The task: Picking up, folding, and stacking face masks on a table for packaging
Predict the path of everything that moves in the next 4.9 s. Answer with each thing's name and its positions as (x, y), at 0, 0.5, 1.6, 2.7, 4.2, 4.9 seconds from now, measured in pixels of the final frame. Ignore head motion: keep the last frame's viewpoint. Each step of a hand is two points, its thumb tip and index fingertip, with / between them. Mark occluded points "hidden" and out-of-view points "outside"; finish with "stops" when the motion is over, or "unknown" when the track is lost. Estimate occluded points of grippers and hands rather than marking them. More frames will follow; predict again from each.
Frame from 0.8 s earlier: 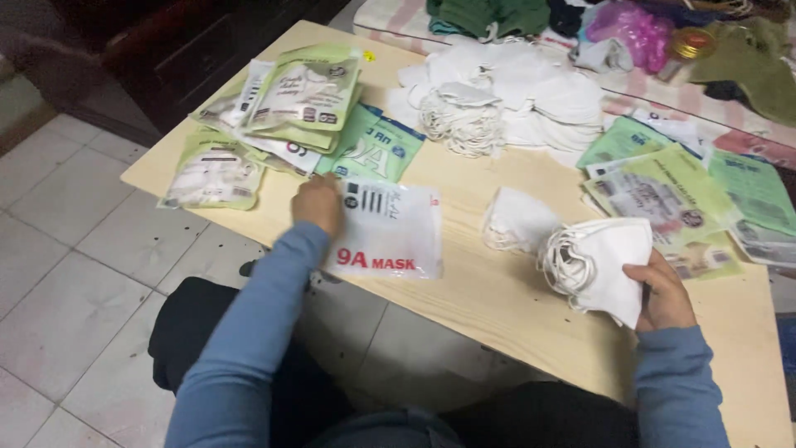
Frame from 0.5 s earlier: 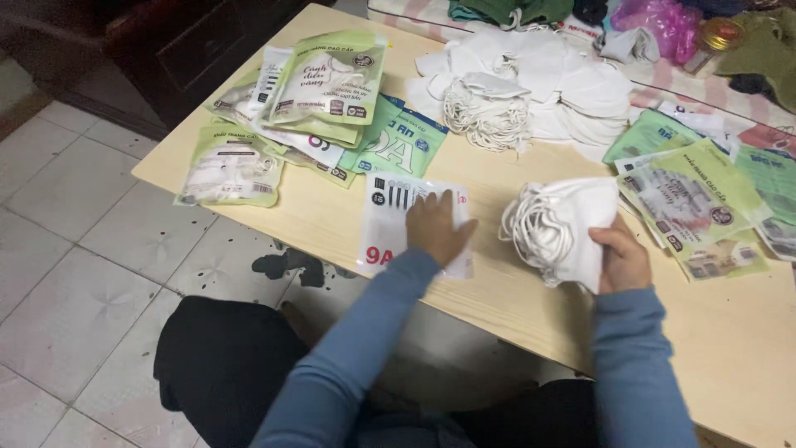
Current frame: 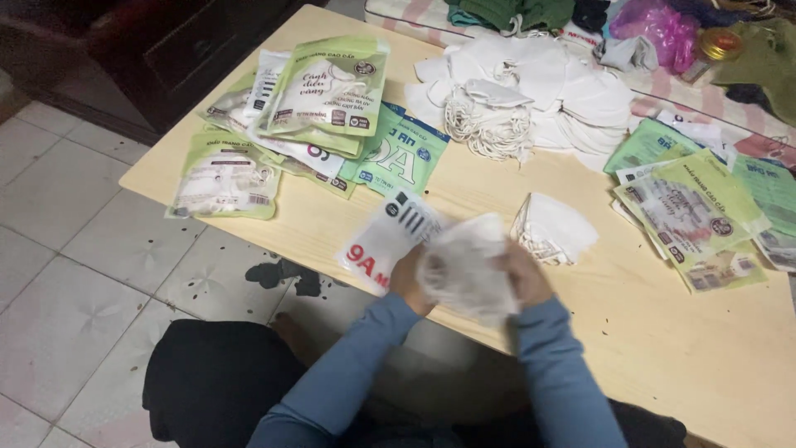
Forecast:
white 9A MASK plastic pouch: (396, 243) (393, 242) (430, 265) (402, 154) stops
stack of folded white masks: (470, 268) (449, 263) hidden hidden hidden hidden
bundle of white masks with ear loops: (488, 118) (488, 118) (488, 118) (488, 118) (488, 118) (511, 103)
left hand: (443, 272)/(436, 265) (428, 240)/(426, 233) (415, 259)/(389, 223) (377, 210)/(345, 192) (479, 195)/(480, 188) (479, 186)/(482, 179)
right hand: (483, 263)/(475, 231) (461, 265)/(457, 242) (459, 233)/(461, 235) (405, 155)/(420, 156) (515, 162)/(533, 123) (521, 130)/(535, 91)

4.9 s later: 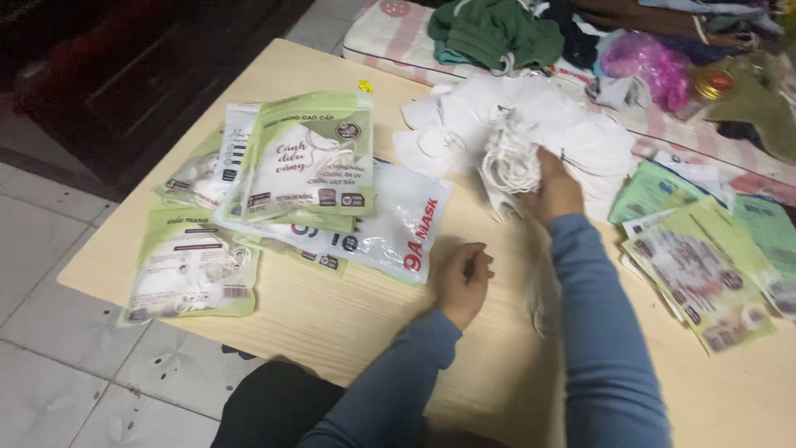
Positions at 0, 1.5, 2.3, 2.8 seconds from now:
bundle of white masks with ear loops: (510, 162) (589, 277) (594, 282) (594, 282)
single white folded mask: hidden hidden (551, 377) (540, 363)
left hand: (482, 256)/(484, 248) (507, 278)/(503, 264) (516, 293)/(517, 286) (516, 288)/(519, 285)
right hand: (522, 190)/(535, 148) (591, 331)/(606, 291) (576, 357)/(581, 326) (551, 410)/(550, 371)

